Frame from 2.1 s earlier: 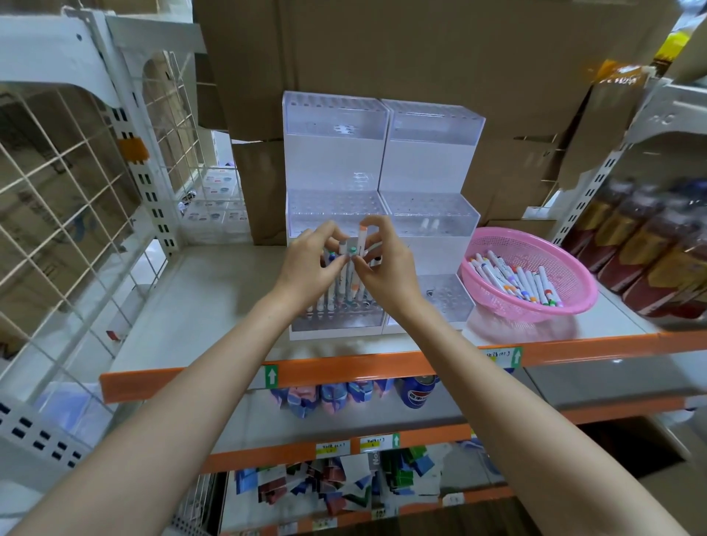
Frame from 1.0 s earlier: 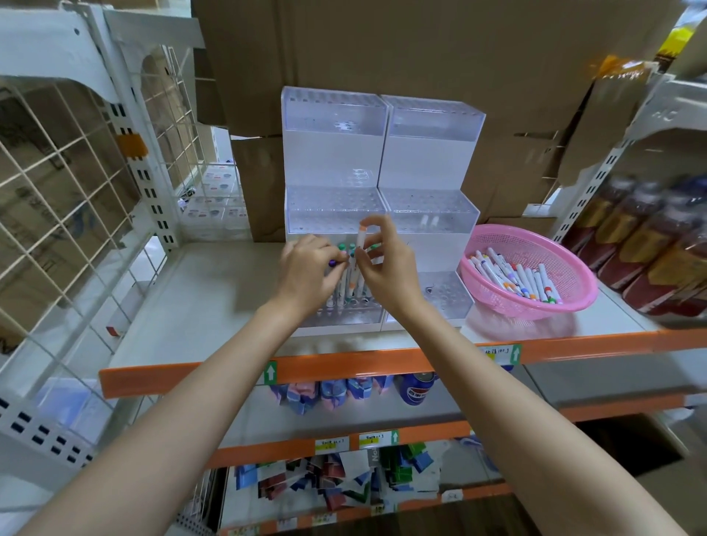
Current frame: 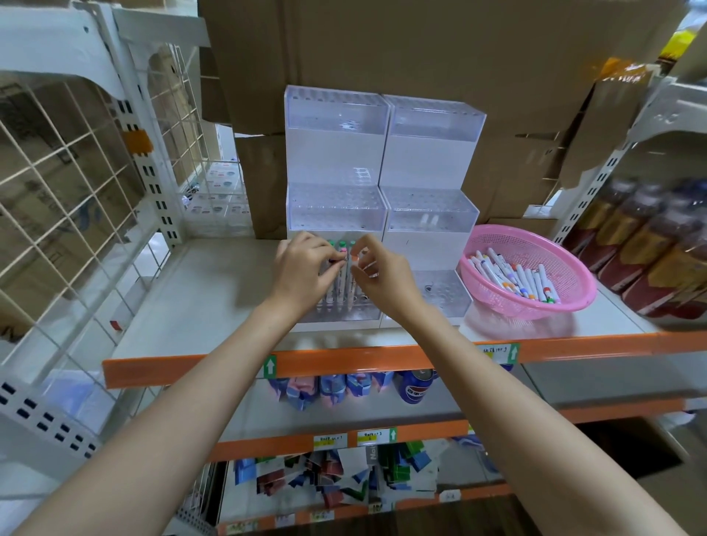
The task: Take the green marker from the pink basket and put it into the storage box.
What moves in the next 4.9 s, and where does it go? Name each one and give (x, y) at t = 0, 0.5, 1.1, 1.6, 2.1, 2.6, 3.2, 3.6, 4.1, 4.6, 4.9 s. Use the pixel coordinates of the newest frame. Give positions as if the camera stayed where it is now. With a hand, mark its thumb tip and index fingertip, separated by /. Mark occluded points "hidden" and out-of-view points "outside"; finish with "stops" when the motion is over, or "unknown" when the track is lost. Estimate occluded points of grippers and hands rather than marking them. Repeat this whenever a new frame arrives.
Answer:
white marker with navy cap: hidden hidden hidden hidden hidden hidden hidden (497, 262) (502, 249) (506, 234) (459, 234)
white marker with purple cap: hidden hidden hidden hidden hidden hidden hidden (510, 270) (522, 251) (522, 230) (480, 228)
left hand: (340, 264)/(337, 264) (340, 264)/(337, 263) (339, 271)/(342, 246) (359, 273)/(357, 252) (492, 277)/(474, 261) (494, 276)/(491, 276) (499, 272)/(491, 269) (503, 271)/(497, 265) (506, 251)/(503, 220) (509, 235)/(513, 199) (465, 227)/(468, 191)
right hand: (356, 267)/(356, 256) (353, 265)/(357, 258) (359, 263)/(357, 236) (378, 268)/(370, 239) (497, 270)/(493, 245) (538, 284)/(524, 274) (517, 275)/(515, 277) (516, 276)/(508, 268) (521, 262)/(517, 238) (526, 245)/(525, 204) (478, 239)/(482, 196)

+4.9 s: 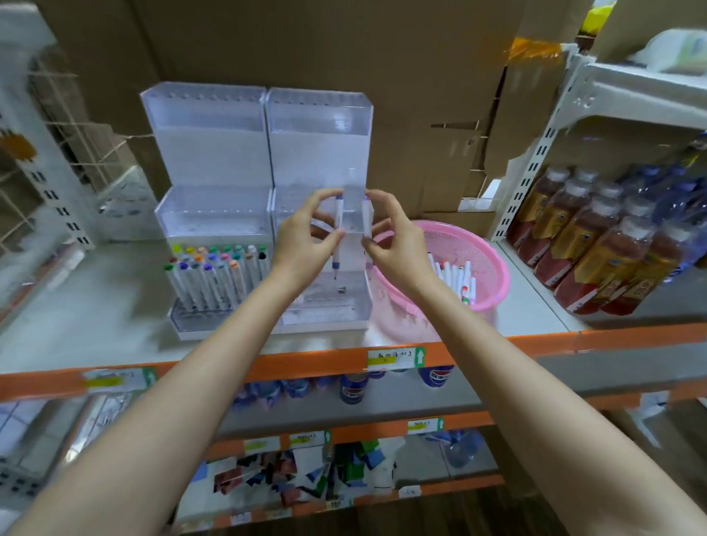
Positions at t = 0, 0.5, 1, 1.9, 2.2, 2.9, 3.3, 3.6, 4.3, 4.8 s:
white marker with navy cap: (337, 236) (244, 239) (248, 250) (252, 269) (251, 274) (256, 287) stops
white marker with purple cap: (367, 229) (266, 237) (261, 244) (261, 262) (262, 261) (264, 266) (266, 273) (265, 281) stops
left hand: (344, 229)/(342, 190) (249, 238)/(241, 199) (246, 245)/(243, 219) (249, 248)/(244, 241) (249, 251)/(247, 243) (253, 271)/(247, 265) (248, 271)/(245, 264) (240, 271)/(245, 261) (227, 270)/(244, 263) (273, 272)/(283, 264)
right hand: (366, 241)/(366, 194) (264, 249)/(262, 201) (255, 248)/(259, 212) (252, 250)/(262, 236) (256, 251)/(262, 234) (260, 255)/(264, 239) (268, 260)/(267, 245) (263, 267)/(266, 257) (265, 268)/(268, 268) (307, 263)/(312, 252)

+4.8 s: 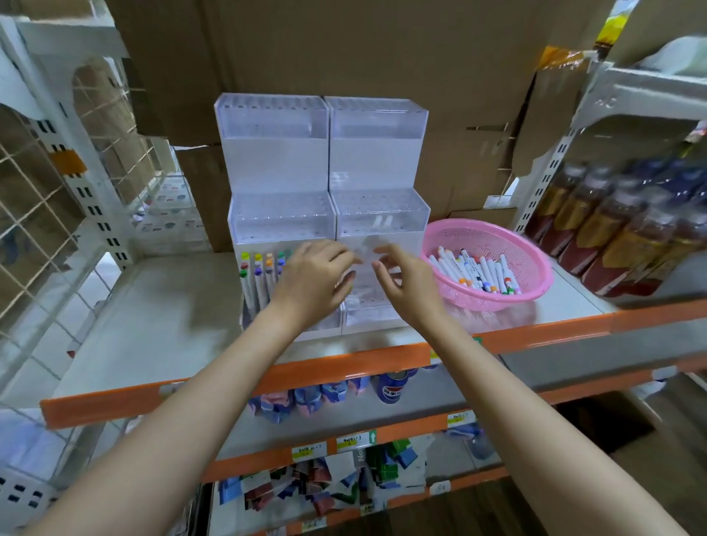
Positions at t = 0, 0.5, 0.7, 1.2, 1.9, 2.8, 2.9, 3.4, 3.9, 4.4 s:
white marker with pale pink cap: hidden hidden hidden hidden hidden (455, 264) (454, 258) (467, 230) (434, 222) (285, 242)
white marker with green cap: hidden hidden hidden hidden hidden (483, 268) (485, 264) (494, 240) (443, 229) (327, 247)
left hand: (349, 272)/(352, 266) (458, 276)/(461, 254) (473, 271)/(475, 250) (467, 266)/(455, 257) (451, 266)/(450, 257) (458, 263)/(455, 250) (456, 258)/(452, 242) (467, 233)/(469, 201) (434, 223)/(438, 187) (288, 236)/(282, 204)
right hand: (375, 263)/(375, 252) (479, 264)/(477, 245) (489, 268)/(484, 244) (475, 268)/(475, 263) (479, 261)/(468, 242) (480, 255)/(478, 247) (480, 252)/(478, 238) (491, 225)/(489, 208) (441, 216)/(439, 193) (321, 231)/(322, 209)

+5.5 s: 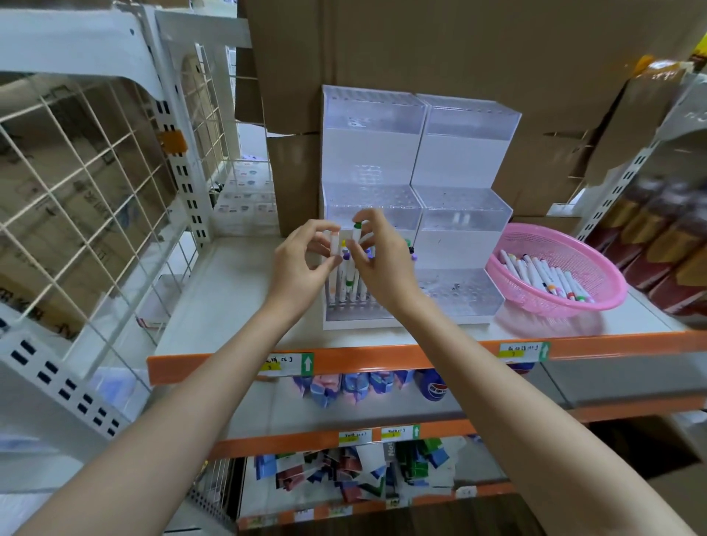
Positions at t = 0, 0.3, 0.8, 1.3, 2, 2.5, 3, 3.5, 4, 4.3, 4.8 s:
white marker with pale pink cap: (334, 262) (334, 270) (334, 286) (333, 290) stops
white marker with green cap: (352, 255) (351, 258) (351, 266) (347, 272) (348, 276) (345, 285) stops
left hand: (343, 256)/(339, 228) (340, 264)/(338, 243) (337, 283)/(338, 271) (329, 274)/(334, 264) (321, 291)/(334, 255) (317, 288)/(333, 260) (317, 289)/(332, 262) (319, 288)/(335, 262) (372, 272)/(366, 259) (424, 267)/(423, 248) (545, 275)/(540, 266)
right hand: (349, 239)/(356, 222) (348, 242)/(356, 226) (348, 248)/(357, 237) (346, 253)/(353, 245) (349, 253)/(357, 245) (348, 267)/(350, 260) (346, 269)/(349, 265) (349, 270)/(346, 262) (383, 283)/(379, 249) (441, 264)/(434, 243) (555, 276)/(550, 259)

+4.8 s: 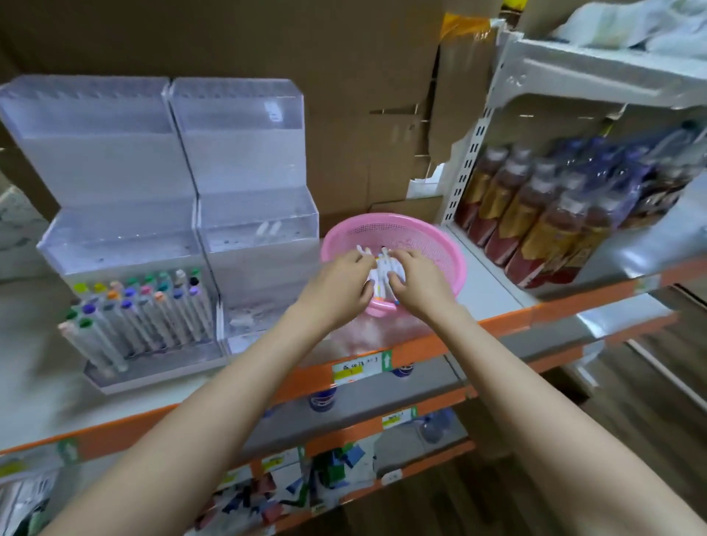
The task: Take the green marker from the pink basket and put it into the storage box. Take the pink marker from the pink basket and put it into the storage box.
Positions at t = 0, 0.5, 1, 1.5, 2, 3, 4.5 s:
white marker with light orange cap: hidden hidden (377, 274) (379, 248) (359, 233) (94, 292) (110, 326)
white marker with pink cap: hidden hidden (398, 271) (399, 250) (376, 233) (140, 286) (120, 320)
left hand: (367, 280)/(368, 268) (386, 276)/(373, 266) (377, 270)/(369, 283) (384, 245)/(385, 233) (364, 229)/(359, 195) (86, 289)/(66, 252) (97, 314)/(86, 298)
right hand: (392, 274)/(391, 254) (399, 264)/(398, 258) (396, 272)/(408, 269) (397, 251)/(395, 225) (373, 235)/(371, 199) (136, 287)/(128, 244) (120, 307)/(106, 286)

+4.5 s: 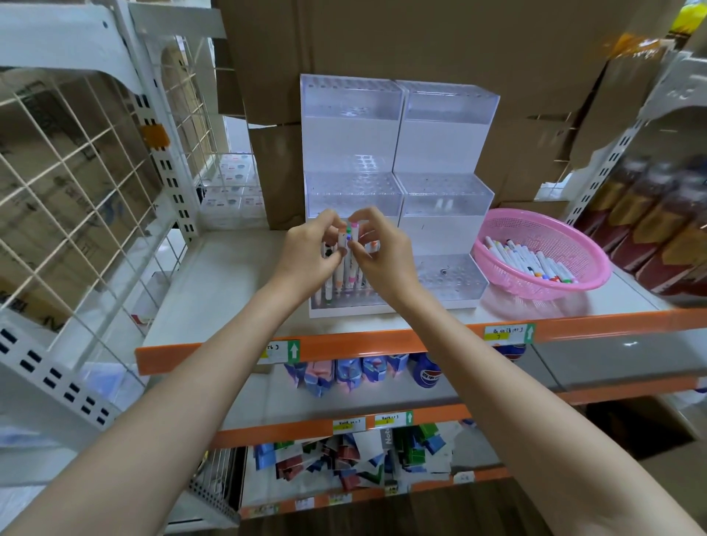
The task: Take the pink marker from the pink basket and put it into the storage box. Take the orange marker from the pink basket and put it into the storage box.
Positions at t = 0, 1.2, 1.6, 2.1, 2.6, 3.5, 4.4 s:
white marker with light orange cap: (340, 260) (340, 272) stops
white marker with pink cap: (353, 254) (353, 258) (351, 263) (350, 278) stops
left hand: (343, 247)/(341, 233) (338, 269)/(336, 250) (331, 268)/(339, 249) (328, 271)/(339, 249) (336, 260)/(339, 238) (519, 268)/(526, 251) (509, 257)/(508, 258)
right hand: (354, 245)/(353, 226) (351, 247)/(353, 229) (350, 252)/(352, 235) (352, 267)/(355, 254) (355, 254)/(358, 237) (531, 252)/(528, 236) (527, 263)/(542, 267)

